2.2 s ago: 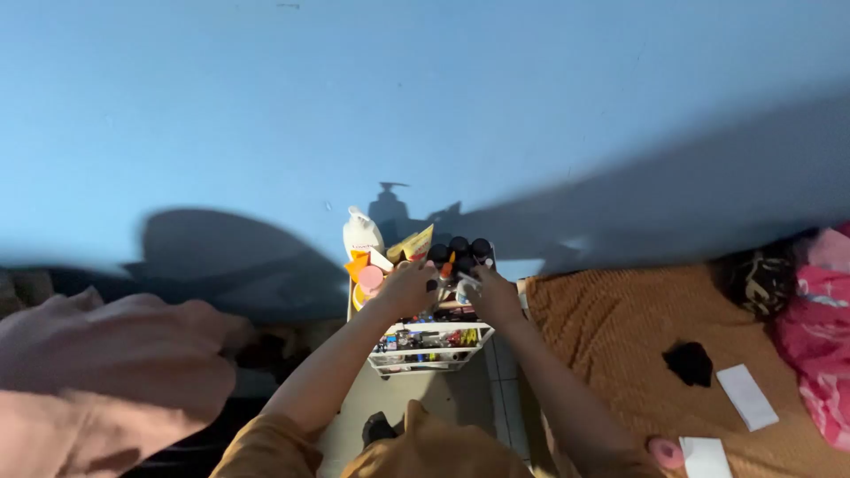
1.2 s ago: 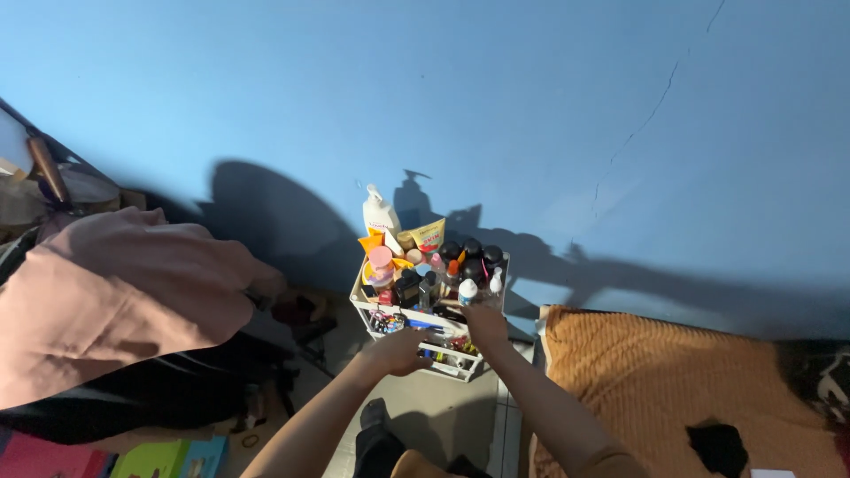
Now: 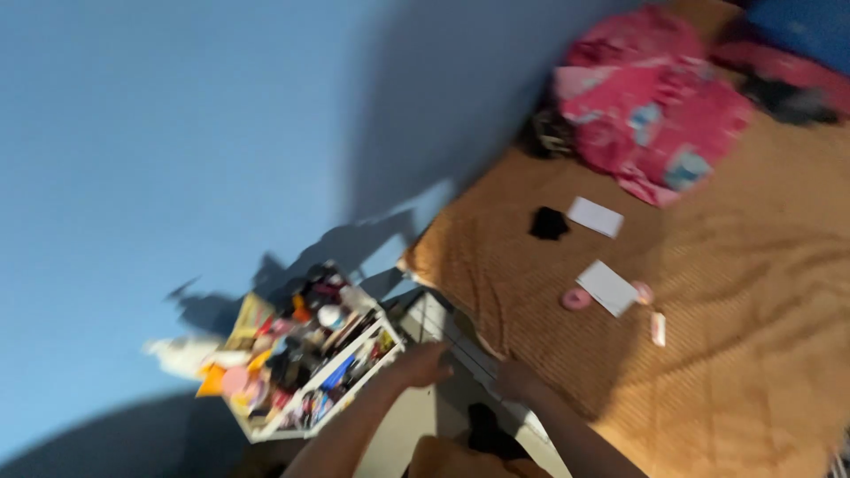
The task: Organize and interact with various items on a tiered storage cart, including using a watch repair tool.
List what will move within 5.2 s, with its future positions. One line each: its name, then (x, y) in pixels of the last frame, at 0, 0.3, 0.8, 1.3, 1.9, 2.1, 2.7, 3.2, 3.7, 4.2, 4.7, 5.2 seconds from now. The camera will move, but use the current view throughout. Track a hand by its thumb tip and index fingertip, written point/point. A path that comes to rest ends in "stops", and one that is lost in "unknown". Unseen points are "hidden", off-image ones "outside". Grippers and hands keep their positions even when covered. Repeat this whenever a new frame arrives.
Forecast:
orange and white cream box: (659, 328) (659, 328) (659, 328) (660, 303) hidden hidden hidden hidden hidden (578, 226) (602, 231) (656, 236)
white folded paper: (607, 287) (607, 287) (607, 287) (607, 287) (607, 287) (607, 287) (591, 260) (586, 226) (573, 253) (523, 290) (525, 286) (517, 266)
small round red container: (641, 292) (641, 292) (641, 292) (641, 292) (636, 297) (656, 275) (572, 236) (569, 275) (548, 253) stops
left hand: (450, 373)/(449, 350) (480, 412)/(485, 389) (590, 390)/(594, 379) (623, 328)/(623, 314) (628, 309)/(635, 290) (663, 286)/(654, 261) (580, 246)/(559, 232) (576, 286)/(555, 266) (574, 254)/(560, 249) (519, 290)/(510, 291) (531, 287)/(502, 285) (589, 279)/(572, 263)
right hand: (488, 382)/(494, 370) (518, 460)/(526, 452) (611, 415)/(614, 405) (634, 329)/(638, 317) (632, 336)/(635, 328) (642, 322)/(645, 322) (602, 254)/(600, 246) (590, 226)/(594, 202) (585, 258)/(583, 253) (546, 234)/(544, 232) (581, 256)/(578, 236) (622, 261)/(622, 237)

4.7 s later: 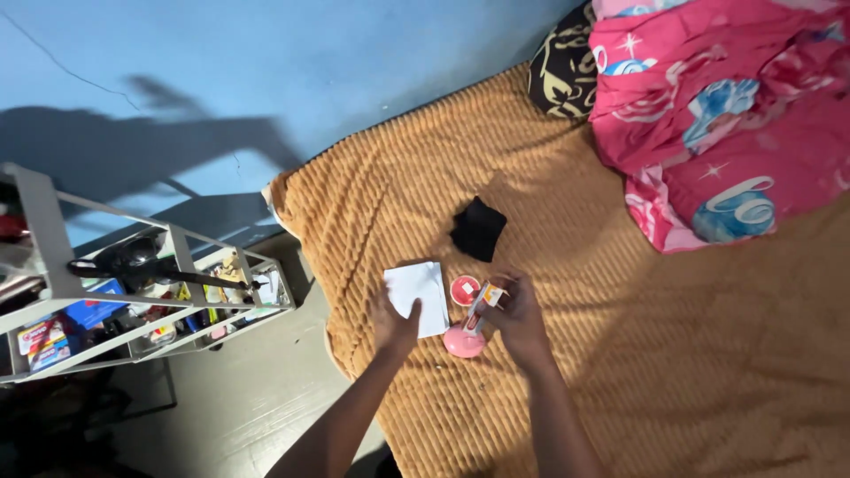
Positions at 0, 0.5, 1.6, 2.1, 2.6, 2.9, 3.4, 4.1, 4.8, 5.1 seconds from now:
orange and white cream box: (483, 304) (305, 454) hidden hidden outside outside outside outside outside outside
white folded paper: (416, 297) (421, 273) stops
left hand: (421, 303)/(385, 285) (262, 468)/(260, 408) unknown
right hand: (481, 303)/(496, 270) (357, 459)/(389, 404) unknown

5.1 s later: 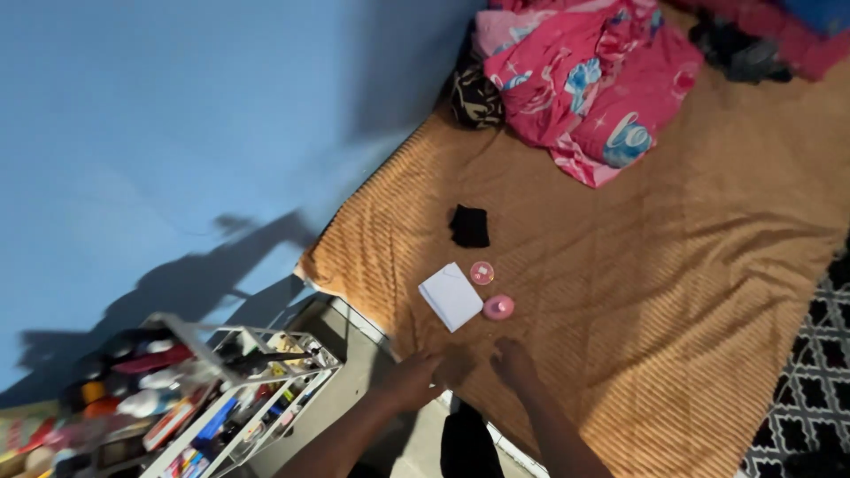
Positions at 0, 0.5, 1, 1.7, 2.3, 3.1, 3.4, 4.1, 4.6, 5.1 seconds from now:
white folded paper: (450, 296) (450, 296) (450, 296) (463, 297) (393, 351) outside outside (300, 449) (287, 440) (293, 453)
black sock: (469, 226) (469, 226) (469, 226) (479, 274) (412, 314) (325, 452) (280, 432) (340, 404) (331, 413) (322, 428)
pink oval case: (498, 308) (502, 294) (501, 246) (498, 304) (441, 336) (351, 476) (357, 448) (365, 410) (353, 415) (340, 426)
small round red container: (482, 274) (482, 274) (485, 268) (451, 299) (389, 351) outside (301, 474) (351, 412) (339, 415) (324, 425)
left hand: (444, 387)/(443, 357) (489, 288)/(484, 269) (488, 267)/(484, 259) (452, 293)/(447, 298) (386, 346)/(383, 350) outside (300, 473)/(305, 472) (310, 432)/(302, 427) (303, 420)/(297, 418) (311, 418)/(306, 415)
right hand: (491, 358)/(494, 342) (504, 306)/(509, 289) (506, 246)/(504, 237) (493, 294)/(494, 294) (439, 320)/(429, 298) (347, 458)/(342, 446) outside/(290, 459) (350, 410)/(354, 404) (341, 414)/(345, 408) (329, 420)/(330, 417)

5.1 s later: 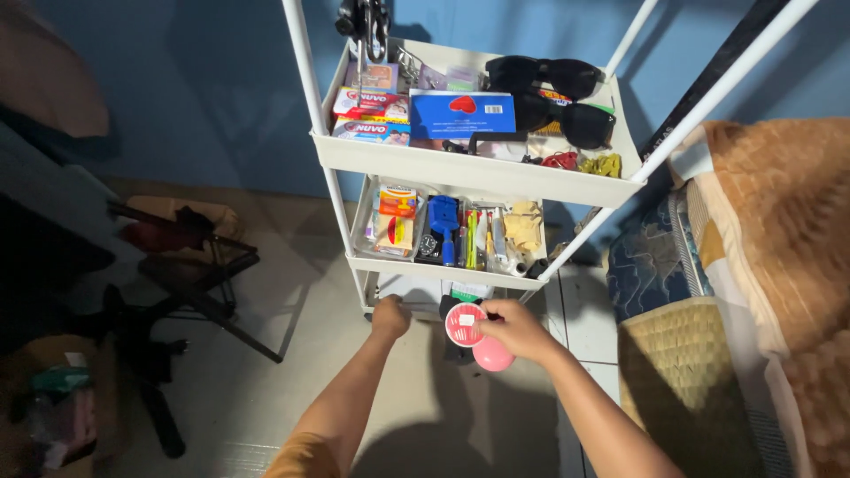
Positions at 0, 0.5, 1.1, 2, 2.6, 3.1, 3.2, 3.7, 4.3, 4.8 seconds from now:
black sock: (454, 325) (441, 227) (376, 258) (413, 311) (393, 302) (391, 287) (397, 295) (453, 285) (446, 262) (451, 263)
pink oval case: (493, 352) (472, 335) (509, 296) (425, 282) (484, 230) (447, 240) stops
small round red container: (465, 324) (450, 271) (503, 249) (474, 236) (461, 273) hidden hidden hidden hidden hidden
left hand: (407, 309)/(403, 300) (442, 259)/(467, 267) (382, 248)/(372, 241) (434, 283)/(440, 235) (395, 247)/(407, 241) (376, 230)/(401, 217) (395, 262)/(412, 215) (423, 261)/(404, 233) (424, 262)/(424, 222) (397, 230)/(398, 244)
right hand: (475, 327)/(474, 326) (469, 278)/(470, 278) (513, 245)/(521, 235) (474, 245)/(462, 228) (500, 225)/(509, 221) (451, 263)/(437, 229) (442, 302)/(418, 243) (462, 291)/(451, 261) (492, 241)/(486, 221) (494, 249)/(485, 224)

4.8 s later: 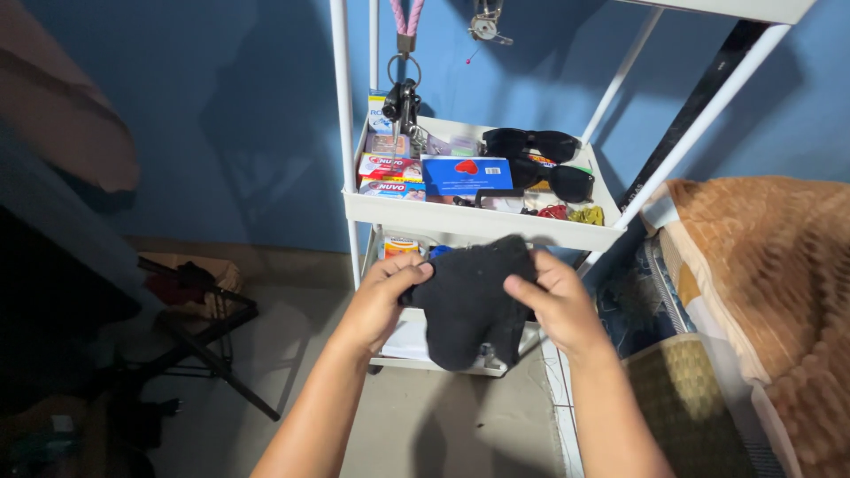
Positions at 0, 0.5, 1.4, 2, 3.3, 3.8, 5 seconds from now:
black sock: (471, 300) (469, 322) (468, 316) (472, 311) (469, 301) (482, 302) (467, 129)
left hand: (426, 270)/(426, 283) (469, 323)/(464, 334) (445, 329)/(434, 307) (456, 292)/(449, 283) (463, 294)/(453, 237) (463, 294)/(464, 281) (453, 277)/(454, 259)
right hand: (507, 288)/(497, 267) (495, 290)/(503, 249) (476, 303)/(470, 299) (486, 295)/(478, 273) (462, 325)/(482, 257) (478, 309)/(480, 270) (485, 144)/(486, 146)

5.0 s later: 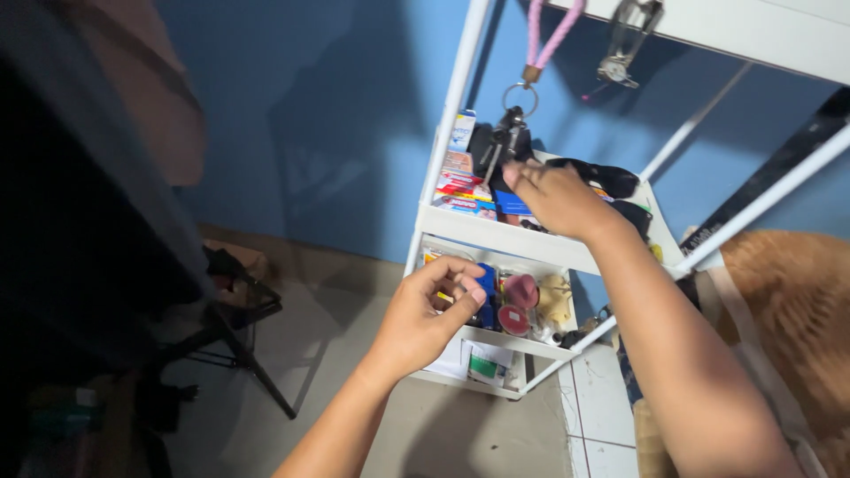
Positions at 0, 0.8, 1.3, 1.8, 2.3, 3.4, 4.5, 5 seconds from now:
black sock: (497, 150) (534, 119) hidden hidden hidden hidden hidden hidden
left hand: (480, 296)/(481, 277) (558, 231)/(540, 188) unknown
right hand: (514, 166)/(514, 167) (605, 217)/(616, 180) unknown

